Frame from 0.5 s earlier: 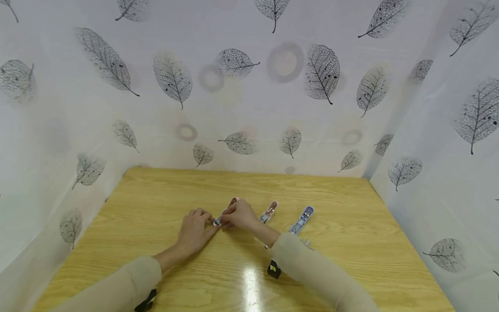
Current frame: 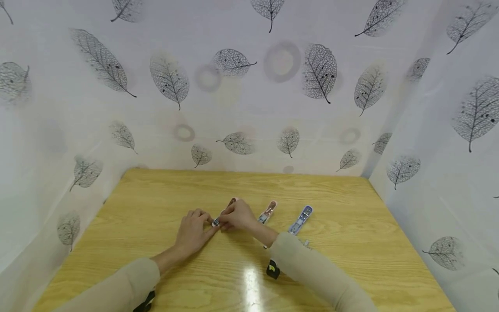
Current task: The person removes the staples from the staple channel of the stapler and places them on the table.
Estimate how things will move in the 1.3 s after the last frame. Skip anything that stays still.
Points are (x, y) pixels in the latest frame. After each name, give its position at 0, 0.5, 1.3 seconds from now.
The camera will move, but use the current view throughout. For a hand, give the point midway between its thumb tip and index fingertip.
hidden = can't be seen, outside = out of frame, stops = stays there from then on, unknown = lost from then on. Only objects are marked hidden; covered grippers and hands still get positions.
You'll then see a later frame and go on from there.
small strip of silver staples: (218, 221) (225, 214) (220, 252)
right hand: (218, 220) (225, 217) (221, 251)

